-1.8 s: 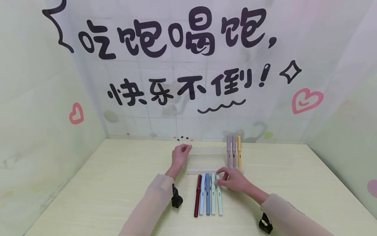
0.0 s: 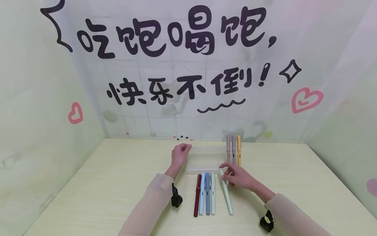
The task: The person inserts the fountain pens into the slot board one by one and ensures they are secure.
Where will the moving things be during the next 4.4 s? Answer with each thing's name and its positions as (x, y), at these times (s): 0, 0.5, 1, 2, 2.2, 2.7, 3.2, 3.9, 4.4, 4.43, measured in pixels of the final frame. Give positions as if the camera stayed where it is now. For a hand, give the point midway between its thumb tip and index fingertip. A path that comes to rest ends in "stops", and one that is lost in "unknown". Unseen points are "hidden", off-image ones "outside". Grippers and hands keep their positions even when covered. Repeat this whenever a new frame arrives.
pale mint fountain pen: (226, 192) (225, 185) (228, 176) (229, 162) (229, 160) (231, 155) (229, 149) (226, 151) stops
right hand: (216, 173) (216, 165) (219, 157) (222, 144) (222, 142) (225, 138) (225, 133) (222, 137) (219, 140) (218, 140)

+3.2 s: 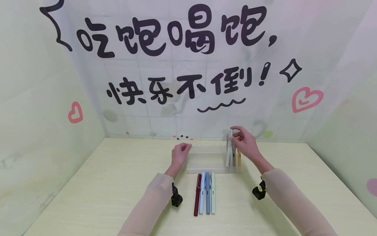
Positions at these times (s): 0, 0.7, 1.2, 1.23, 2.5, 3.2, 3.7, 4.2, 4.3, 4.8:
right hand: (225, 133) (222, 137) (219, 139) stops

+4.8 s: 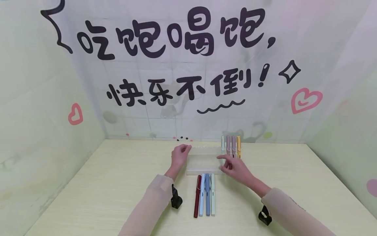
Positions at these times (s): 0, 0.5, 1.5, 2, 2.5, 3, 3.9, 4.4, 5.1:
pale mint fountain pen: (213, 195) (213, 195) (213, 195) (215, 197) (216, 198) (217, 199) (219, 198) (217, 194) (221, 182)
right hand: (213, 163) (210, 171) (205, 179) (205, 182) (206, 183) (208, 182) (208, 179) (209, 173) (214, 160)

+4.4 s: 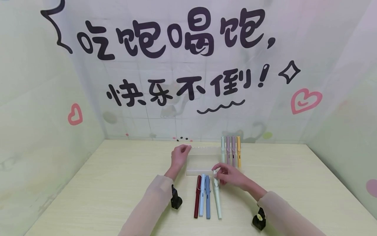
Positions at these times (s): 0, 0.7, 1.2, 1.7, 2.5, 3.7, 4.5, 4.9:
pale mint fountain pen: (217, 195) (221, 182) (224, 171) (225, 162) (224, 150) (220, 154) stops
right hand: (209, 173) (214, 160) (217, 150) (220, 143) (222, 134) (215, 141) stops

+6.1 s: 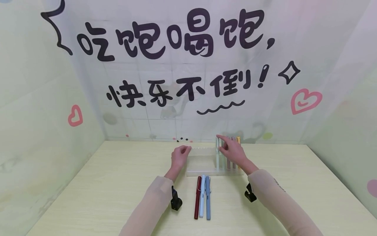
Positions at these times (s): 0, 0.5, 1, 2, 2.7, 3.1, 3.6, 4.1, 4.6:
steel blue fountain pen: (208, 198) (208, 198) (208, 198) (208, 198) (208, 198) (208, 198) (208, 198) (210, 201) (219, 201)
right hand: (212, 142) (213, 141) (216, 144) (217, 159) (211, 172) (207, 178) (203, 179) (203, 182) (206, 183)

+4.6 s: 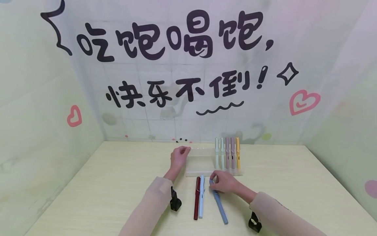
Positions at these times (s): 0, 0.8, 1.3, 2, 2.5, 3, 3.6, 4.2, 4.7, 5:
steel blue fountain pen: (219, 202) (219, 200) (220, 195) (219, 188) (219, 180) (220, 172) (220, 167) (220, 159) (218, 155) (218, 151)
right hand: (205, 184) (205, 181) (207, 175) (208, 167) (210, 161) (211, 153) (212, 148) (213, 142) (214, 137) (214, 135)

